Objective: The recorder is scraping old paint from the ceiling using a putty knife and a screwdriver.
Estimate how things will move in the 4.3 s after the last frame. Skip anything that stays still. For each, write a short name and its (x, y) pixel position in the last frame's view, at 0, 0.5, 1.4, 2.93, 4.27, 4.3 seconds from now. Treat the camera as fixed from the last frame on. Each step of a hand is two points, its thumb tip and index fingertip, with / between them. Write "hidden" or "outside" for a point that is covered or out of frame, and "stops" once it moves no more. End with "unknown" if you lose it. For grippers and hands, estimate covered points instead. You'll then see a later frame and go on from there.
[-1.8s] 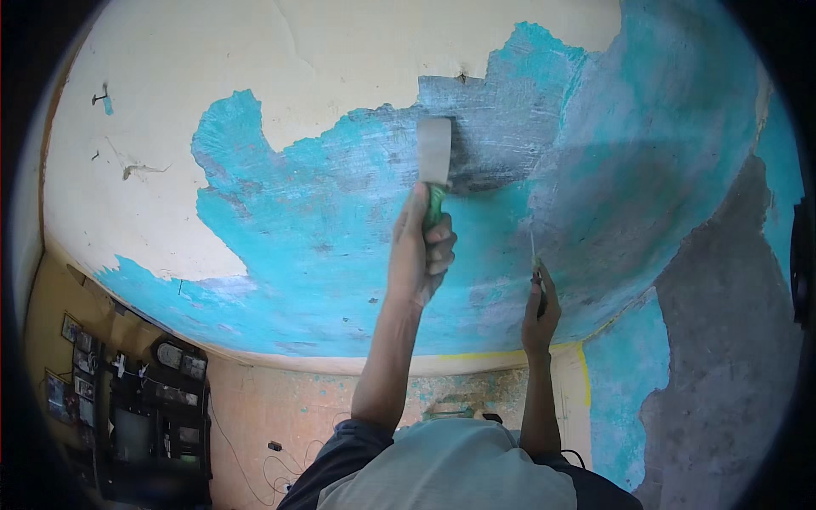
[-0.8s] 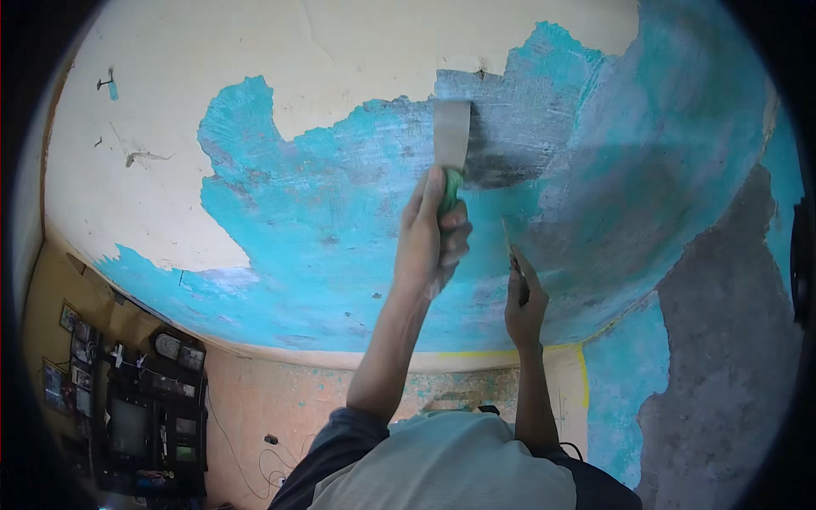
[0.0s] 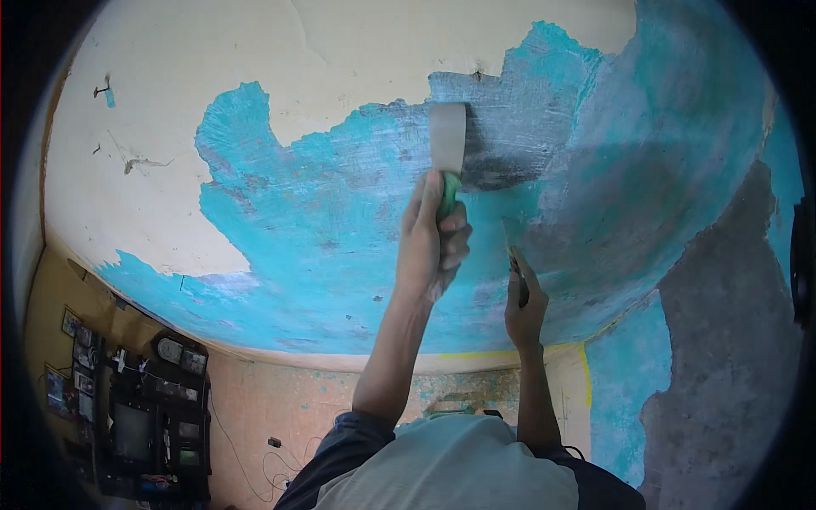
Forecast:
green-handled putty knife: (446, 163) (445, 154) (441, 160) (441, 132) (431, 152) (429, 138)
left hand: (431, 170)/(450, 175) (427, 171)/(449, 176) (425, 170)/(446, 174) (421, 147)/(441, 151) (416, 170)/(437, 175) (415, 164)/(436, 168)

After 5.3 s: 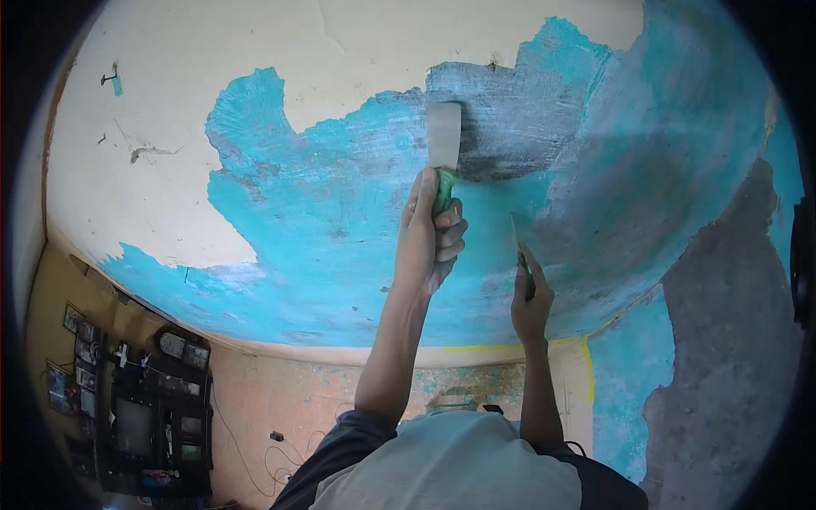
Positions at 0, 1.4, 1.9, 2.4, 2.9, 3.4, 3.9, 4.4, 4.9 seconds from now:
green-handled putty knife: (442, 162) hidden (441, 146) (443, 130) (443, 153) (434, 128) (430, 146) (429, 137) (425, 138)

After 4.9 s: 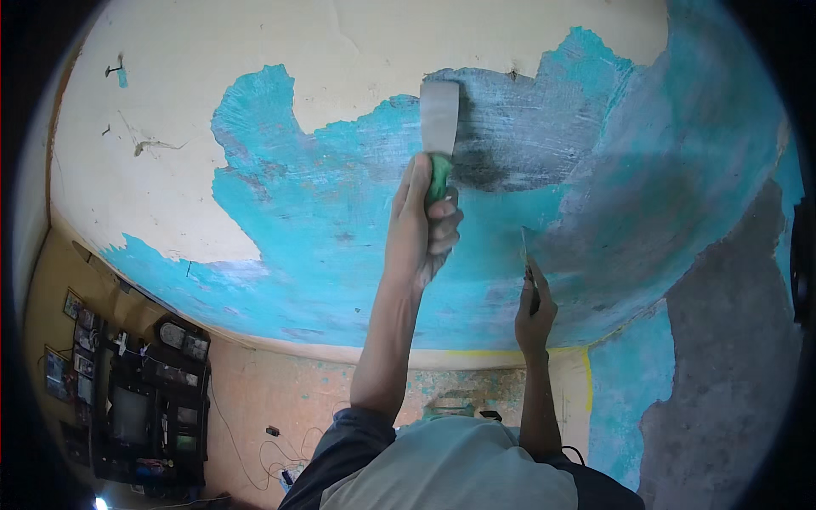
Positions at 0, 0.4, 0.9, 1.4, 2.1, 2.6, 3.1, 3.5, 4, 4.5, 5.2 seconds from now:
green-handled putty knife: (439, 147) (443, 155) (434, 152) (433, 152) (424, 143) (421, 170) (414, 137) (413, 124) (417, 155) (415, 148) (402, 148)
left hand: (423, 162)/(444, 167) (425, 165)/(450, 169) (416, 162)/(442, 168) (413, 166)/(437, 174) (408, 156)/(431, 166) (402, 175)/(425, 181) (398, 158)/(423, 160) (394, 140)/(421, 145) (400, 168)/(429, 164) (394, 164)/(425, 158) (383, 159)/(418, 147)

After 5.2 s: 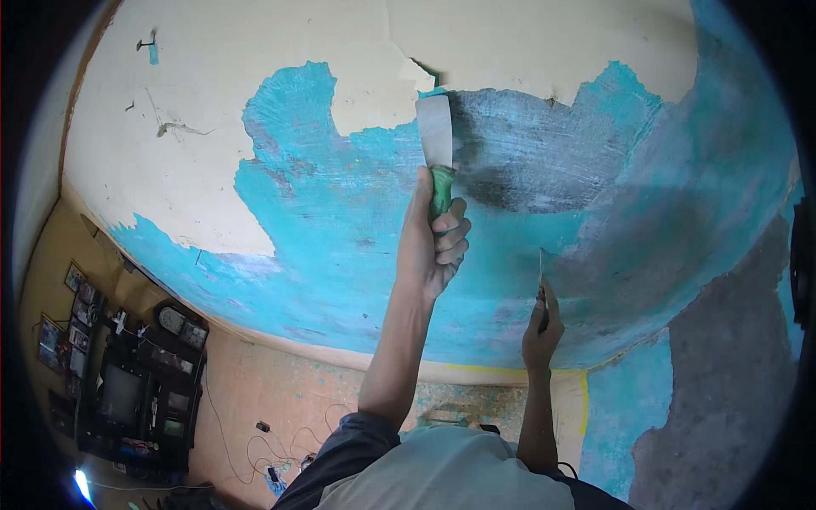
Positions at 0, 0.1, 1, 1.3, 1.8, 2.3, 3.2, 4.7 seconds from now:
green-handled putty knife: (439, 159) (436, 131) (448, 157) (450, 177) (440, 148) (442, 192) (430, 150) (427, 176)
left hand: (418, 168)/(455, 160) (416, 149)/(453, 142) (426, 171)/(467, 174) (429, 185)/(468, 191) (418, 168)/(459, 169) (421, 198)/(455, 201) (409, 165)/(448, 172) (407, 189)/(443, 189)

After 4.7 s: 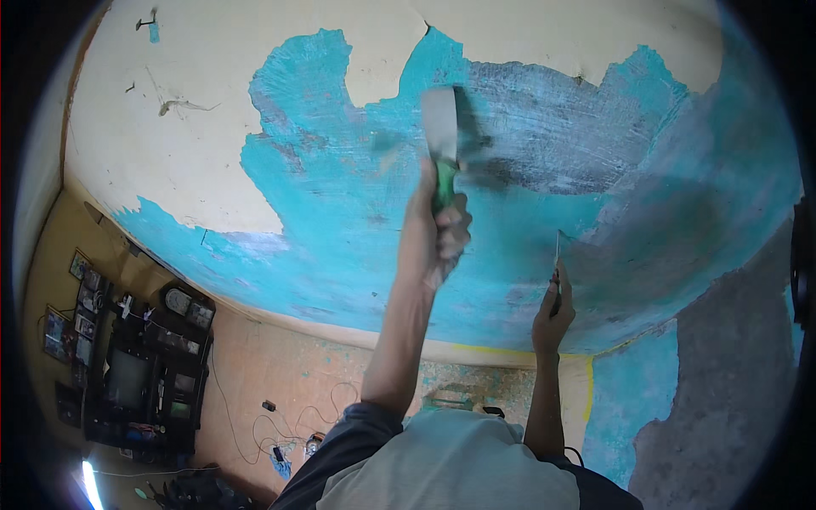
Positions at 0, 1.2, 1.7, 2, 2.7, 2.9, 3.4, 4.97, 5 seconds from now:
green-handled putty knife: (442, 153) (444, 88) (444, 130) (431, 116) (418, 118) (420, 170) (397, 136) (374, 188) (375, 209)
dark-handled thin scraper tool: (556, 274) (555, 274) (555, 275) (555, 273) (555, 273) (554, 273) (555, 272) (514, 262) (514, 263)
left hand: (422, 166)/(458, 167) (422, 109)/(471, 115) (419, 135)/(464, 136) (407, 127)/(456, 134) (399, 137)/(443, 140) (400, 174)/(439, 175) (379, 153)/(419, 155) (376, 217)/(384, 200) (378, 218)/(377, 196)
right hand: (555, 285)/(561, 262) (553, 285)/(559, 263) (552, 284)/(559, 262) (552, 285)/(559, 262) (555, 283)/(561, 261) (554, 283)/(560, 261) (553, 284)/(560, 262) (515, 273)/(516, 249) (515, 273)/(516, 249)

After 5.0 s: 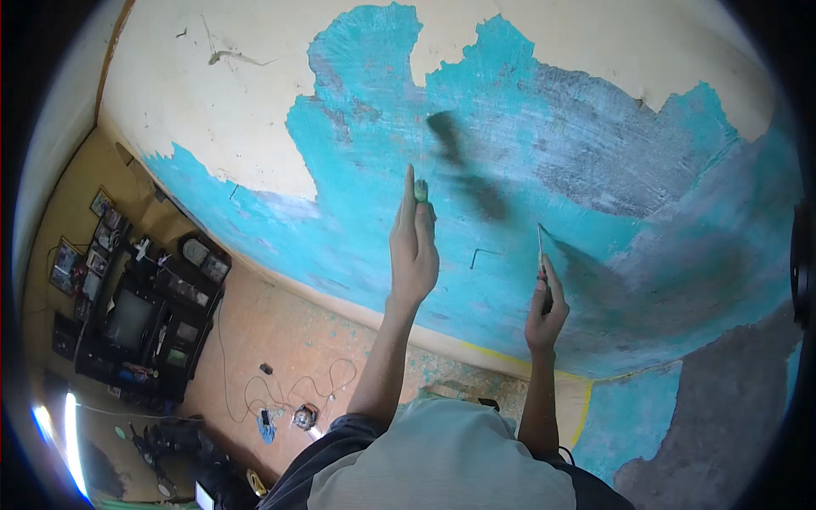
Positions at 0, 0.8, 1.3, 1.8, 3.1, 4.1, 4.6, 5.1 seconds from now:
green-handled putty knife: (416, 190) (407, 132) (429, 168) (426, 142) (416, 119) (420, 139) (426, 143) (418, 126)
left hand: (418, 199)/(420, 177) (413, 157)/(403, 126) (434, 188)/(426, 158) (430, 170)/(426, 138) (421, 148)/(416, 117) (427, 165)/(420, 129) (429, 163)/(423, 132) (421, 150)/(415, 118)

